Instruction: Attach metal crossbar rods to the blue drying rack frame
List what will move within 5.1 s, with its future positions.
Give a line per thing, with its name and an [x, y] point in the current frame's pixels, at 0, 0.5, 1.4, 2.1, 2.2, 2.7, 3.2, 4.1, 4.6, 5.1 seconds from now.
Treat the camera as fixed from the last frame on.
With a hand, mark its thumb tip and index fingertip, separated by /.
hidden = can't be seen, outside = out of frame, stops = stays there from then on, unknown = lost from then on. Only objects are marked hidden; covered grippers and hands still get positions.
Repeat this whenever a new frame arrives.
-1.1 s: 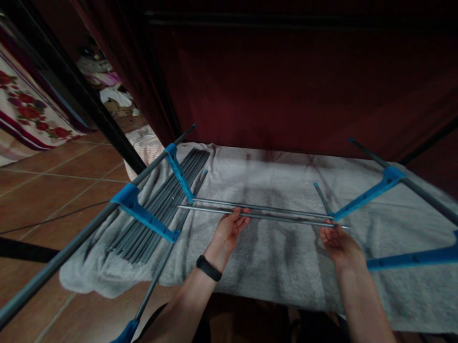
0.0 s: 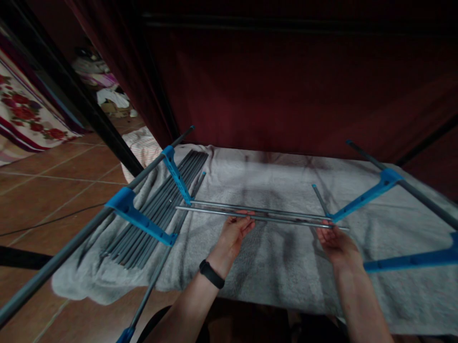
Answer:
gray metal rod: [259, 218] [261, 218] [261, 215] [202, 180] [213, 173] [272, 185] [251, 214] [261, 219] [265, 216] [266, 213]
left hand: [250, 218]/[246, 214] [252, 220]/[247, 214] [256, 213]/[251, 212] [267, 207]/[261, 201] [261, 203]/[253, 194] [241, 205]/[244, 202] [226, 216]/[239, 212] [207, 216]/[214, 217] [200, 209]/[199, 204] [196, 197]/[183, 191]
right hand: [330, 228]/[332, 224] [326, 227]/[329, 223] [321, 226]/[324, 222] [275, 222]/[271, 225] [268, 226]/[262, 230] [297, 219]/[296, 216] [300, 219]/[302, 214] [326, 224]/[329, 222] [333, 225]/[336, 224] [333, 226]/[336, 224]

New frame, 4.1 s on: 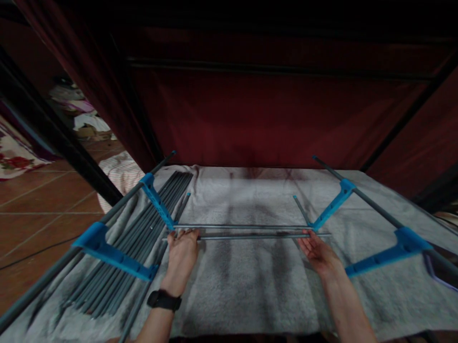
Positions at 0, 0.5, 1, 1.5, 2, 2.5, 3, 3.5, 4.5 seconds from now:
left hand: [191, 241]/[200, 241] [184, 234]/[183, 229] [179, 221]/[164, 217] [194, 224]/[188, 222] [224, 236]/[222, 234] [224, 235]/[221, 233] [224, 236]/[222, 234] [227, 238]/[225, 234] [226, 234]/[225, 234]
right hand: [308, 234]/[310, 232] [315, 234]/[316, 233] [315, 235]/[316, 233] [312, 234]/[314, 233] [308, 234]/[311, 233] [309, 234]/[311, 232] [307, 234]/[309, 232] [297, 236]/[299, 232] [293, 237]/[295, 232]

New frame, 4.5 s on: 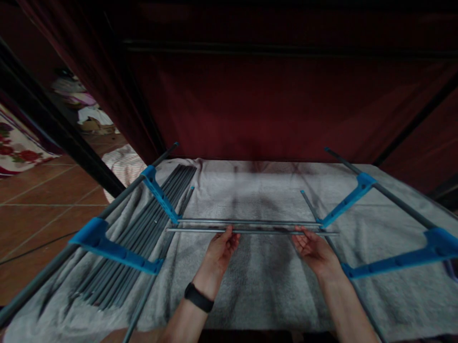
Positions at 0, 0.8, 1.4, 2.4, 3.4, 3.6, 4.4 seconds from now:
gray metal rod: [253, 232] [259, 230] [259, 239] [255, 234] [241, 228] [244, 229] [255, 234]
left hand: [231, 229]/[230, 229] [208, 225]/[212, 224] [174, 236]/[173, 231] [230, 230]/[227, 230] [213, 226]/[214, 224] [217, 227]/[217, 224] [220, 231]/[221, 231]
right hand: [301, 233]/[304, 228] [312, 233]/[315, 228] [322, 242]/[325, 233] [317, 237]/[317, 230] [310, 230]/[312, 228] [313, 230]/[315, 229] [311, 234]/[313, 231]

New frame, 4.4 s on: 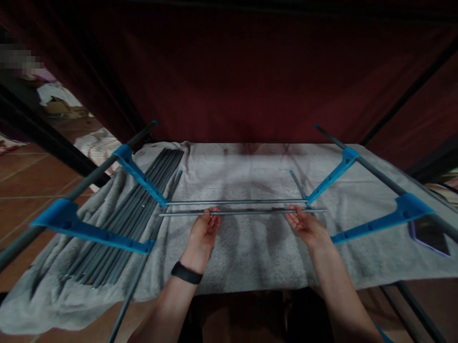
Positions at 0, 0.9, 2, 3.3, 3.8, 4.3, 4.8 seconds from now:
gray metal rod: [243, 212] [257, 214] [259, 217] [235, 212] [231, 213] [223, 217] [226, 215]
left hand: [209, 212]/[209, 211] [238, 220]/[236, 220] [237, 227]/[249, 222] [208, 218]/[220, 214] [219, 215]/[223, 214] stops
right hand: [296, 210]/[298, 207] [289, 211]/[290, 208] [293, 210]/[293, 207] [304, 206]/[311, 206] [309, 206]/[308, 203] [310, 210]/[310, 206] [310, 213]/[310, 210]

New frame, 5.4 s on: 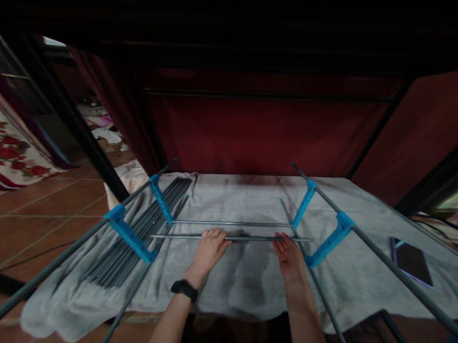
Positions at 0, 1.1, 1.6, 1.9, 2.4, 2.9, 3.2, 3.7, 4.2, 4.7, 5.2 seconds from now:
gray metal rod: [232, 238] [241, 240] [246, 243] [243, 241] [244, 242] [240, 240] [237, 239] [232, 238] stops
right hand: [284, 236]/[284, 235] [282, 240]/[281, 237] [279, 238]/[278, 237] [276, 241]/[276, 237] [275, 240]/[275, 236] [274, 240]/[274, 235] [274, 238]/[275, 234] [275, 236]/[277, 235] stops

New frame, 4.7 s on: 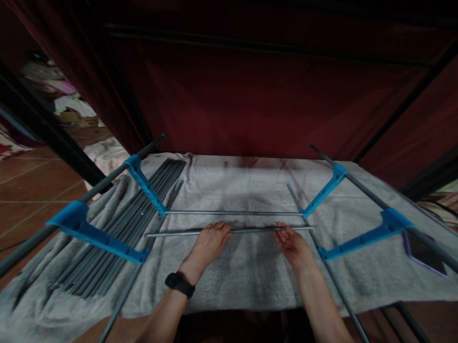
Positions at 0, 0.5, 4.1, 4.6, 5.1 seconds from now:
gray metal rod: [232, 232] [232, 231] [220, 229] [218, 227] [225, 233]

